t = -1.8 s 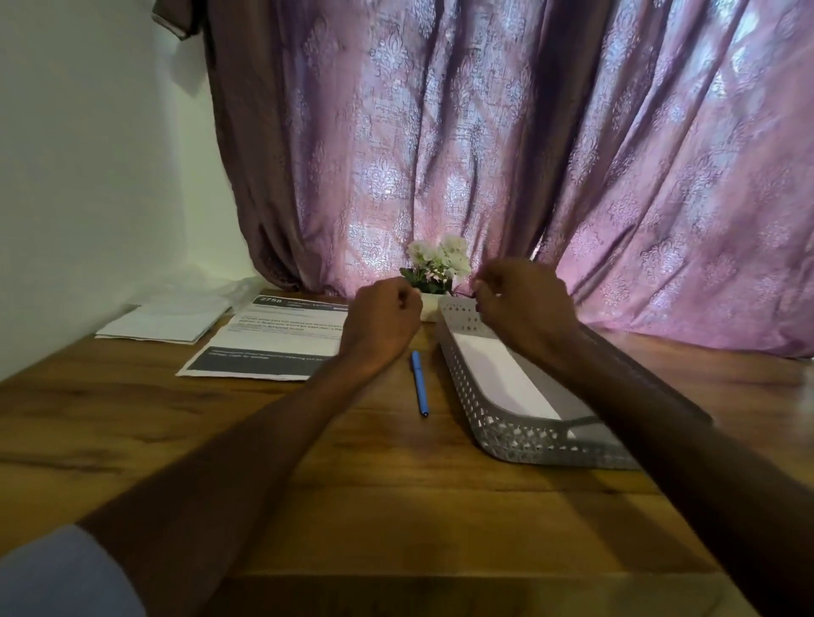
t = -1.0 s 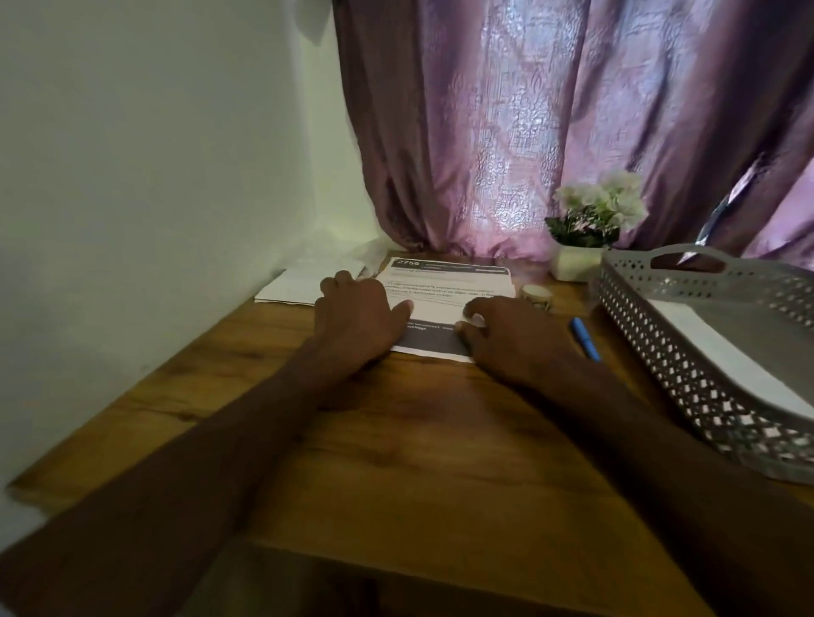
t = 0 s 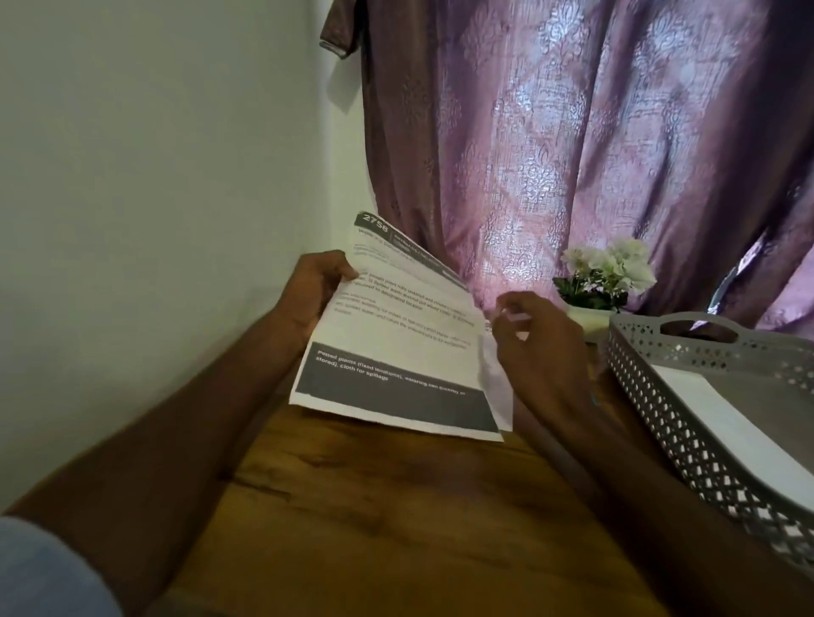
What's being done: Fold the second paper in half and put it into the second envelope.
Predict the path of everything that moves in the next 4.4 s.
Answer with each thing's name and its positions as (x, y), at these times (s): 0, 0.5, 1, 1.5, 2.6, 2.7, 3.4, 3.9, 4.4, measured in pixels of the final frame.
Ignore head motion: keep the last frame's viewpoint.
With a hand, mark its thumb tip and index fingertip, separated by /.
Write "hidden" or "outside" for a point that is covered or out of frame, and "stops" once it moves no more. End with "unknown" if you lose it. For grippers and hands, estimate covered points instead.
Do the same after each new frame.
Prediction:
printed paper sheet with dark bands: (404, 341) (424, 370) (446, 386) (427, 389) (431, 367) (430, 365) (423, 369) (429, 373) (437, 362)
left hand: (350, 281)/(382, 272) (374, 296)/(384, 294) (381, 301)/(388, 296) (359, 287)/(377, 286) (361, 303)/(370, 306) (360, 303)/(367, 307) (348, 306)/(359, 300) (362, 318)/(357, 322) (369, 291)/(370, 319)
right hand: (499, 312)/(499, 297) (492, 316)/(487, 312) (512, 321)/(512, 300) (528, 311)/(504, 303) (509, 324)/(510, 313) (507, 327)/(506, 314) (505, 335)/(499, 322) (511, 343)/(499, 327) (516, 337)/(514, 314)

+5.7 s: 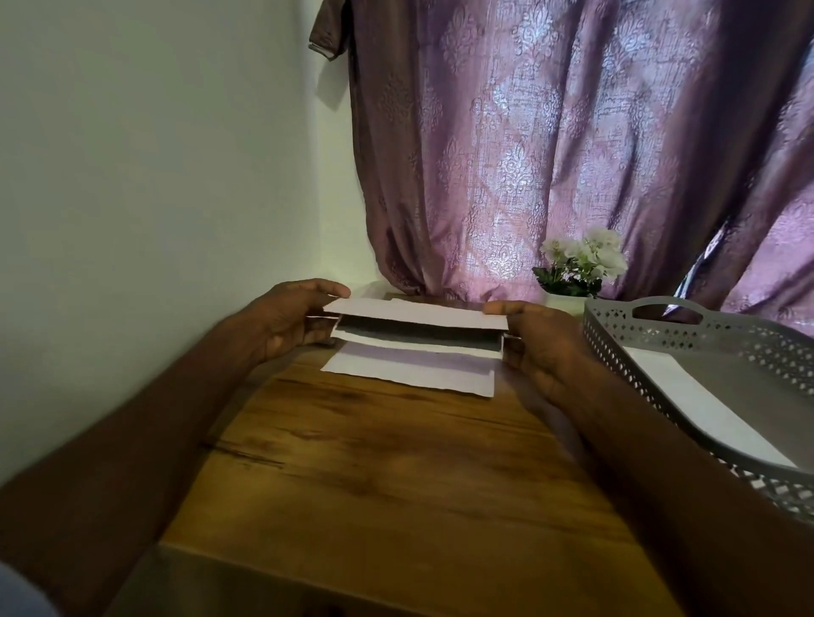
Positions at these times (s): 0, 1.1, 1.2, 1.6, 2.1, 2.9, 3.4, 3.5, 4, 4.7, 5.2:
printed paper sheet with dark bands: (417, 324) (420, 486) (415, 486) (376, 472) (405, 476) (443, 476) (437, 389) (442, 384) (421, 376) stops
left hand: (343, 300)/(350, 299) (429, 452)/(434, 414) (424, 452)/(426, 404) (340, 458)/(335, 405) (385, 455)/(374, 407) (411, 458)/(378, 419) (387, 372)/(375, 378) (398, 362)/(388, 371) (410, 359)/(400, 356) (322, 316)/(325, 303) (279, 334)/(277, 313)
right hand: (486, 316)/(484, 308) (430, 451)/(410, 417) (418, 460)/(410, 411) (427, 464)/(422, 413) (440, 459)/(438, 416) (477, 459)/(540, 448) (495, 377)/(533, 375) (476, 358)/(492, 359) (440, 340)/(473, 307) (442, 329)/(448, 311) (322, 328)/(335, 321)

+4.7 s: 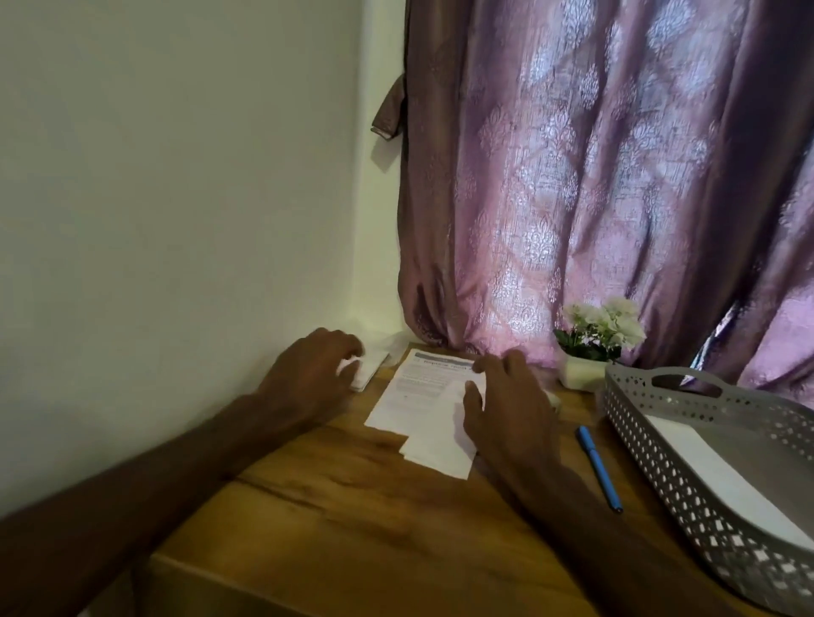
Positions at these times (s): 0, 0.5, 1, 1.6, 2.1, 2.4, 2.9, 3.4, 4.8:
printed paper sheet with dark bands: (448, 433) (448, 433) (448, 433) (448, 433) (448, 433) (448, 433) (448, 433) (452, 431) (511, 362)
white envelope with yellow strip: (368, 363) (368, 363) (333, 365) (401, 345) (410, 430) (413, 425) (365, 419) (357, 431) (363, 453)
left hand: (359, 364)/(361, 352) (314, 378)/(312, 357) (322, 353)/(317, 341) (314, 301)/(332, 325) (488, 338)/(486, 361) (472, 361)/(483, 368) (391, 350)/(393, 354) (395, 356)/(387, 363) (407, 360)/(403, 368)
right hand: (471, 385)/(478, 368) (356, 376)/(367, 369) (340, 375)/(343, 371) (458, 335)/(457, 310) (524, 343)/(496, 313) (505, 338)/(494, 307) (477, 382)/(479, 388) (453, 401)/(482, 393) (522, 342)/(518, 328)

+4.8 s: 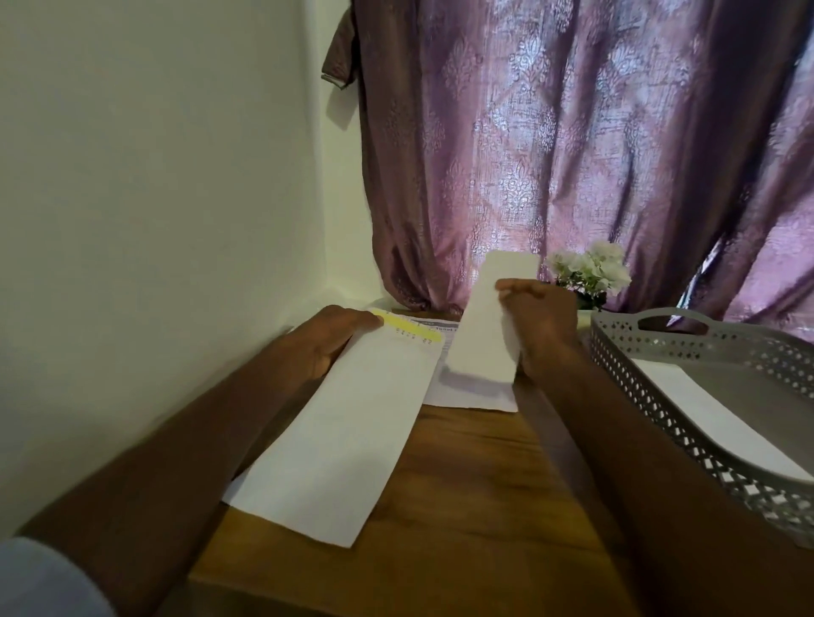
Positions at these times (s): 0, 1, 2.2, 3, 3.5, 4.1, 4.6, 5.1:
printed paper sheet with dark bands: (490, 318) (498, 301) (459, 314) (454, 317) (460, 303) (455, 313) (454, 315) (455, 321)
white envelope with yellow strip: (346, 426) (380, 453) (377, 462) (376, 455) (373, 451) stops
left hand: (384, 327)/(381, 335) (446, 363)/(453, 338) (454, 354)/(455, 335) (441, 340)/(439, 328) (441, 342)/(436, 327) stops
right hand: (502, 297)/(498, 282) (486, 311)/(510, 266) (463, 296)/(455, 290) (466, 316)/(487, 300) (468, 317)/(468, 316) stops

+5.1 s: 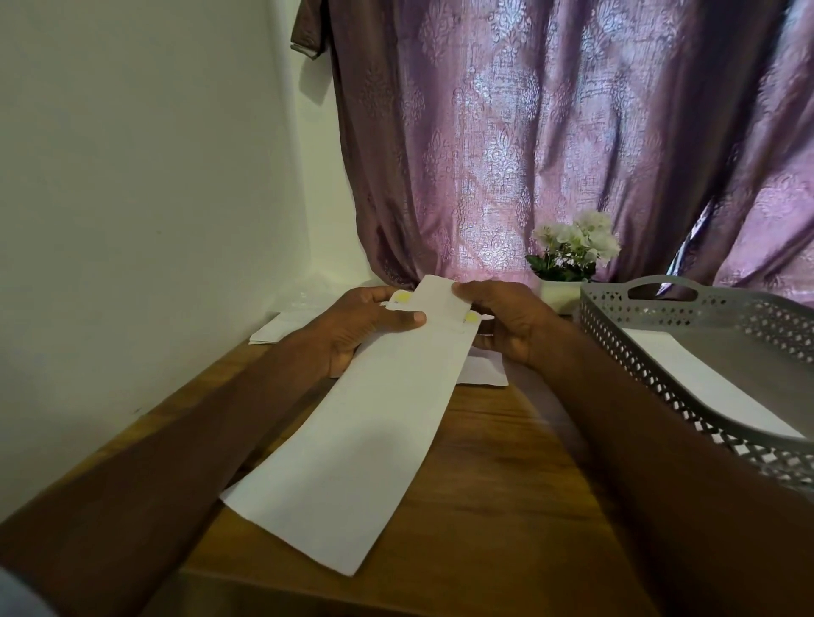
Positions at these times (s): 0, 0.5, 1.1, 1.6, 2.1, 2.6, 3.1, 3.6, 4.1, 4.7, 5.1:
white envelope with yellow strip: (364, 430) (363, 432) (366, 430) (371, 426) (370, 426) (373, 419) (370, 419) (370, 417) (371, 416) (368, 420) (371, 413)
left hand: (425, 315)/(420, 300) (424, 313)/(418, 301) (425, 315)/(419, 305) (427, 316)/(418, 306) (423, 313)/(416, 303) (410, 292)/(407, 298) (400, 293)/(405, 298) (423, 309)/(414, 299) (413, 304)/(418, 297) (416, 291)/(416, 290) (421, 315)/(426, 303)
right hand: (453, 292)/(454, 295) (448, 297)/(450, 300) (444, 312)/(444, 298) (442, 313)/(441, 300) (436, 315)/(437, 301) (438, 275)/(432, 296) (429, 275)/(430, 300) (428, 282)/(433, 305) (436, 274)/(437, 303) (419, 297)/(445, 312) (426, 294)/(448, 308)

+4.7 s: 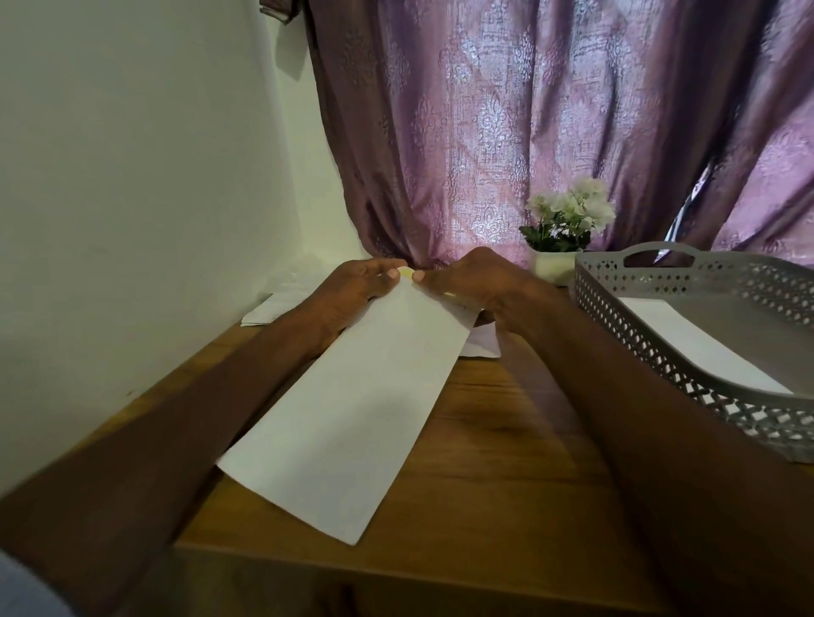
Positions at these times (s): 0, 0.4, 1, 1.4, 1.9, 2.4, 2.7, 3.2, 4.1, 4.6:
white envelope with yellow strip: (362, 397) (365, 390) (365, 392) (367, 391) (368, 393) (366, 395) (369, 396) (385, 389) (386, 392) (392, 374)
left hand: (406, 266)/(407, 265) (412, 290)/(417, 278) (405, 274)/(417, 273) (412, 280)/(416, 269) (409, 280)/(410, 269) (407, 275)/(410, 265) (408, 273)/(412, 264) (385, 289)/(395, 269) (391, 252)/(389, 276) (378, 265)/(374, 275)
right hand: (409, 272)/(437, 287) (416, 268)/(439, 282) (415, 274)/(445, 285) (416, 273)/(446, 284) (418, 286)/(444, 289) (425, 240)/(441, 290) (423, 235)/(436, 293) (431, 288)/(436, 271) (423, 287)/(422, 273) (438, 283)/(441, 274)

